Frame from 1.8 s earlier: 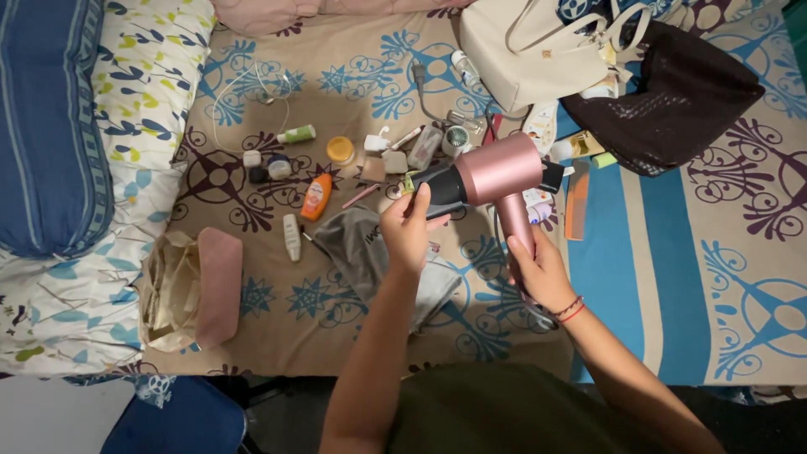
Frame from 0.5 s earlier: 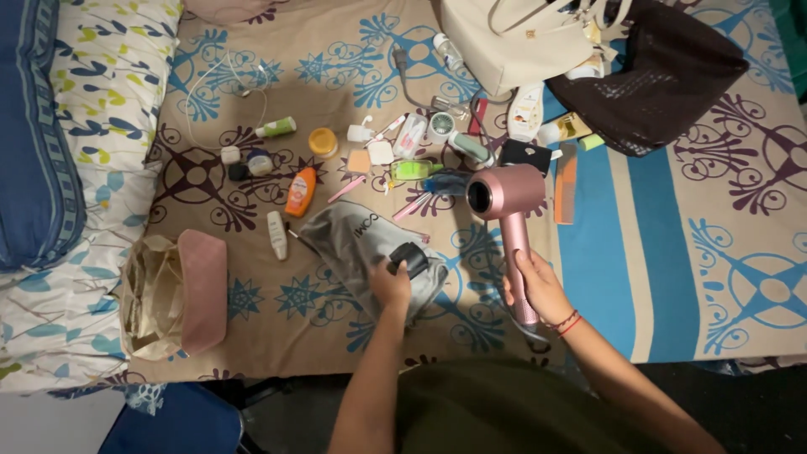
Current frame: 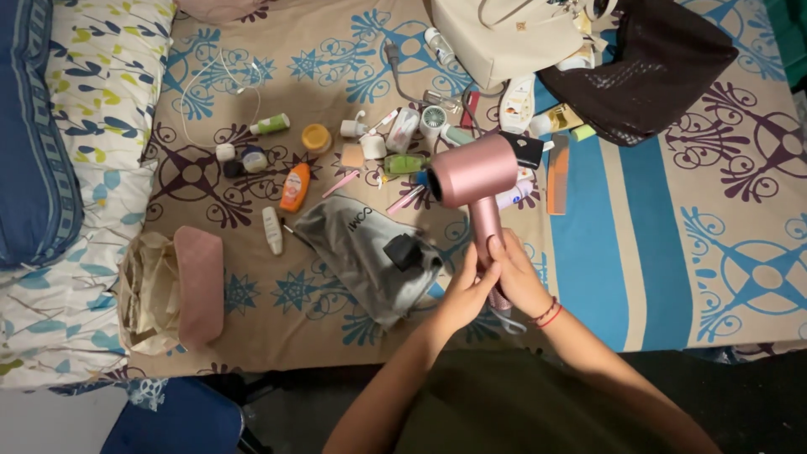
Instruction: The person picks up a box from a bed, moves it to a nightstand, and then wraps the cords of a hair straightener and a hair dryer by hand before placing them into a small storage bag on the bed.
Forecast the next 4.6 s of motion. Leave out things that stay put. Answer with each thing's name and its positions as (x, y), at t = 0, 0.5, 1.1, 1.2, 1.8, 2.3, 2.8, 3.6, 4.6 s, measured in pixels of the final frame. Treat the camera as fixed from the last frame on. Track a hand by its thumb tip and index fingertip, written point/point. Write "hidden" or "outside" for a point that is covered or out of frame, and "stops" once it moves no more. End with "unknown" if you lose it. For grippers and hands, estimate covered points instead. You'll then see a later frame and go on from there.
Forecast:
pink hair dryer with grey cord: (479, 192) (441, 188) (536, 123) (561, 110) (642, 92) (476, 161) (483, 215) (510, 195) (479, 205)
left hand: (505, 262)/(482, 231) (480, 247)/(463, 222) (521, 303)/(502, 292) (492, 302)/(476, 297) (325, 260)/(328, 260) (490, 346)/(525, 312) (505, 310)/(494, 308) (509, 195)/(502, 217) (485, 248)/(468, 253)
right hand: (495, 240)/(479, 236) (477, 276)/(475, 232) (540, 234)/(549, 203) (554, 220)/(571, 187) (614, 207)/(641, 173) (502, 251)/(513, 210) (520, 278)/(526, 233) (567, 265)/(566, 231) (537, 253)/(542, 220)

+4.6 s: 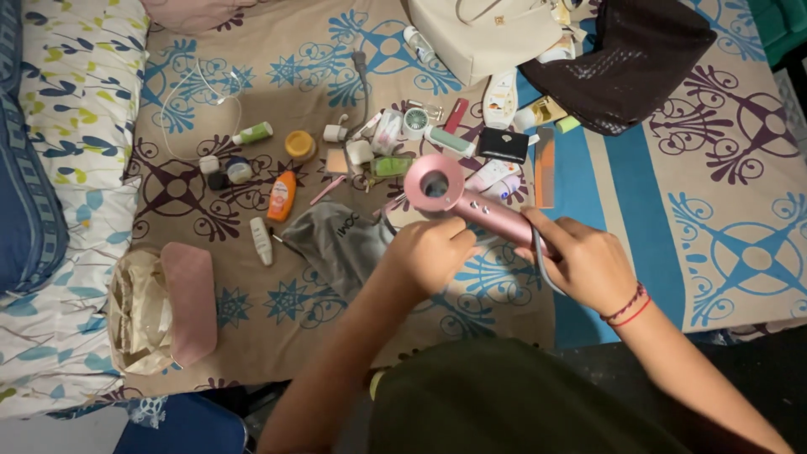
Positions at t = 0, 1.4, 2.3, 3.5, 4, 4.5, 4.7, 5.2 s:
pink hair dryer with grey cord: (464, 202) (434, 299) (469, 201) (442, 256) (438, 307) (435, 251) (437, 221) (447, 208)
left hand: (471, 245)/(455, 251) (474, 264)/(477, 259) (454, 267)/(435, 268) (445, 239)/(441, 219) (435, 189)/(412, 193) (467, 261)/(464, 262) (486, 293)/(470, 300) (480, 304)/(458, 305)
right hand: (524, 247)/(527, 214) (516, 318)/(491, 273) (521, 247)/(527, 209) (493, 274)/(487, 253) (505, 318)/(490, 294) (503, 272)/(496, 246) (499, 251)/(493, 222) (505, 243)/(488, 224)

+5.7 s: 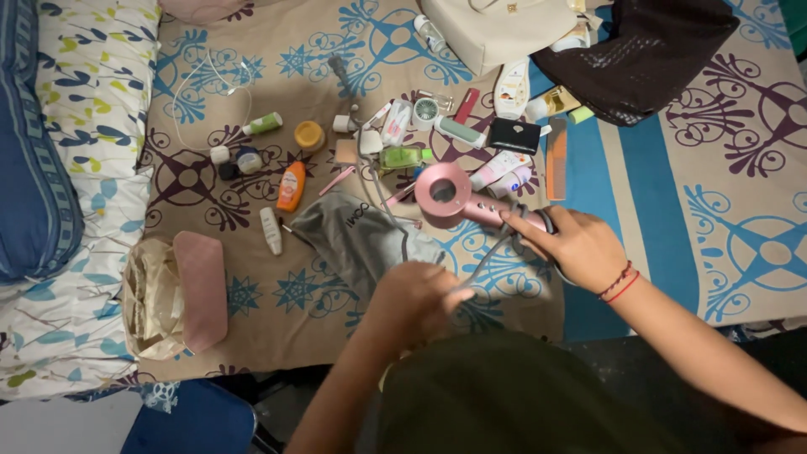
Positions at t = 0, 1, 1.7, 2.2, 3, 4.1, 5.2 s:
pink hair dryer with grey cord: (468, 204) (446, 272) (446, 241) (444, 210) (421, 224) (431, 256) (439, 211)
left hand: (469, 288)/(450, 290) (488, 208)/(481, 203) (445, 248)/(441, 280) (490, 292)/(479, 289) (487, 255)/(465, 255) (456, 223)/(450, 237) (478, 291)/(467, 309)
right hand: (526, 238)/(510, 217) (518, 286)/(498, 266) (511, 264)/(495, 239) (508, 245)/(495, 214) (507, 261)/(490, 227) (509, 276)/(485, 256) (502, 238)/(482, 208)

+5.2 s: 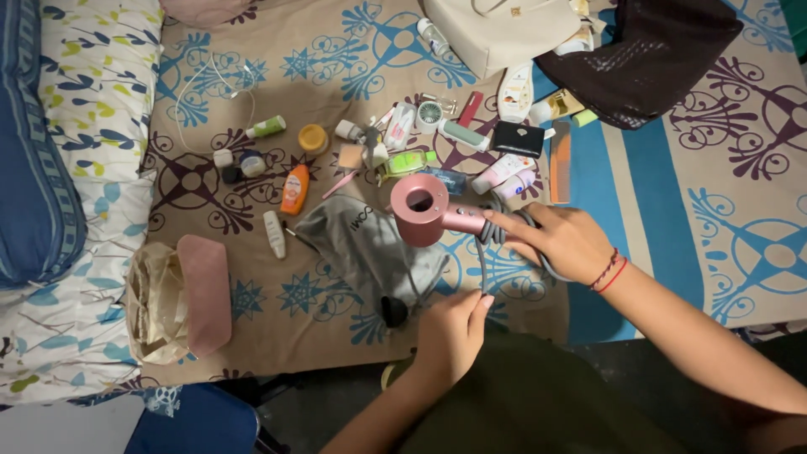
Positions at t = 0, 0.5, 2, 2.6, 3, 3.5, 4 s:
pink hair dryer with grey cord: (446, 217) (446, 222) (434, 263) (443, 215) (436, 218) (446, 209) (490, 235)
left hand: (486, 297)/(475, 316) (484, 292)/(474, 290) (464, 220)/(465, 226) (479, 262)/(482, 261) (483, 298)/(469, 311) (506, 282)/(496, 283) (491, 231)/(464, 243)
right hand: (509, 244)/(489, 215) (512, 246)/(492, 215) (518, 279)/(490, 261) (517, 245)/(492, 225) (534, 231)/(475, 240) (523, 240)/(481, 235) (517, 262)/(504, 247)

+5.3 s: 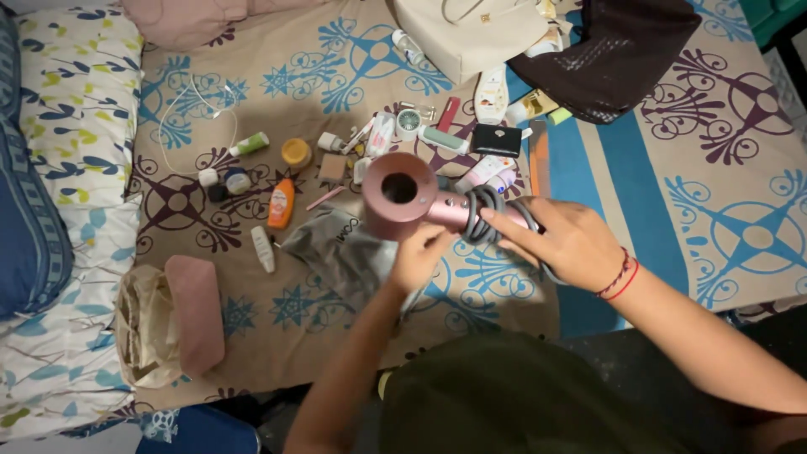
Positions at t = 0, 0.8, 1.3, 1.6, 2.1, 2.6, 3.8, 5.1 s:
pink hair dryer with grey cord: (434, 206) (426, 220) (431, 265) (412, 261) (426, 232) (427, 212) (425, 257) (491, 265)
left hand: (457, 231)/(461, 233) (471, 285)/(457, 291) (453, 255)/(449, 241) (460, 207)/(451, 189) (424, 242)/(434, 244) (456, 289)/(443, 247) (493, 246)/(455, 230) (407, 292)/(403, 293)
right hand: (505, 241)/(485, 214) (493, 246)/(473, 215) (493, 265)/(454, 273) (496, 269)/(461, 264) (504, 260)/(484, 234) (489, 241)/(474, 214) (491, 268)/(478, 245) (538, 303)/(534, 251)

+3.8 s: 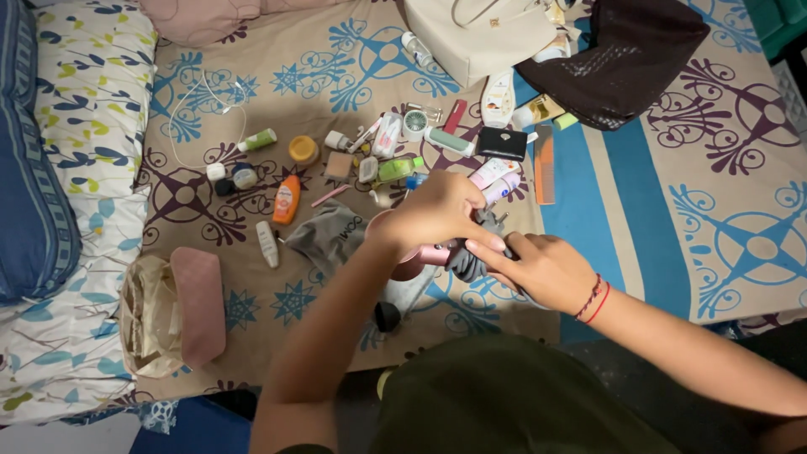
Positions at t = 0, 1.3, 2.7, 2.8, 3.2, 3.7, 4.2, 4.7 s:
pink hair dryer with grey cord: (426, 256) (492, 268) (482, 284) (473, 287) (441, 301) (435, 268) (416, 281) (416, 277)
black hair dryer nozzle: (387, 317) (372, 311) (468, 207) stops
grey drawstring storage bag: (332, 238) (332, 238) (347, 248) (342, 249) (319, 243) (301, 239) (300, 232) (260, 226)
left hand: (494, 247)/(457, 230) (408, 294)/(404, 294) (411, 298)/(402, 300) (419, 301)/(405, 303) (381, 258)/(374, 257) (378, 261)/(374, 256) (383, 275)/(385, 256) (401, 267)/(393, 269)
right hand: (492, 269)/(479, 246) (538, 307)/(535, 255) (523, 324)/(522, 272) (517, 325)/(513, 272) (487, 330)/(478, 274) (462, 299)/(468, 260) (455, 306)/(450, 271) (419, 299)/(426, 255)

